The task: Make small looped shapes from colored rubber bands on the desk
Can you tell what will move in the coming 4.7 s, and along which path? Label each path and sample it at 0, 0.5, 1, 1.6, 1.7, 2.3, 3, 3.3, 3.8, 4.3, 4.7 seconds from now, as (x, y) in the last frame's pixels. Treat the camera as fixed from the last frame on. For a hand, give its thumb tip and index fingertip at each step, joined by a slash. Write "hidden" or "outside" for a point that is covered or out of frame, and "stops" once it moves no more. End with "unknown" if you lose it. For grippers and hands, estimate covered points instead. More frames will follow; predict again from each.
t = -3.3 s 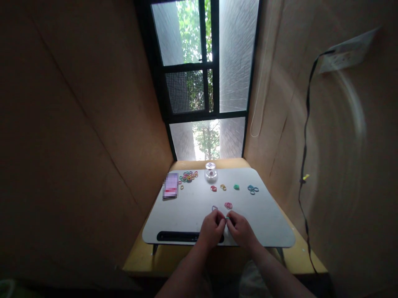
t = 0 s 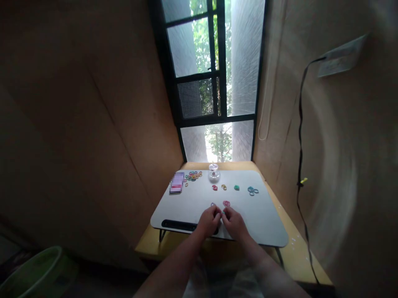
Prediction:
green rubber band: (222, 212) (221, 213) (221, 214) (221, 215) (221, 214) (219, 214) (219, 212) (220, 214) (220, 213) (229, 202) (237, 187)
right hand: (222, 214)/(224, 218) (222, 214)/(224, 218) (221, 215)/(223, 220) (220, 215)/(223, 219) (220, 215)/(223, 220) (219, 214)/(224, 219) (219, 215)/(222, 218) (220, 215)/(222, 218) (221, 215)/(222, 218) (228, 201)/(231, 206) (236, 186)/(238, 189)

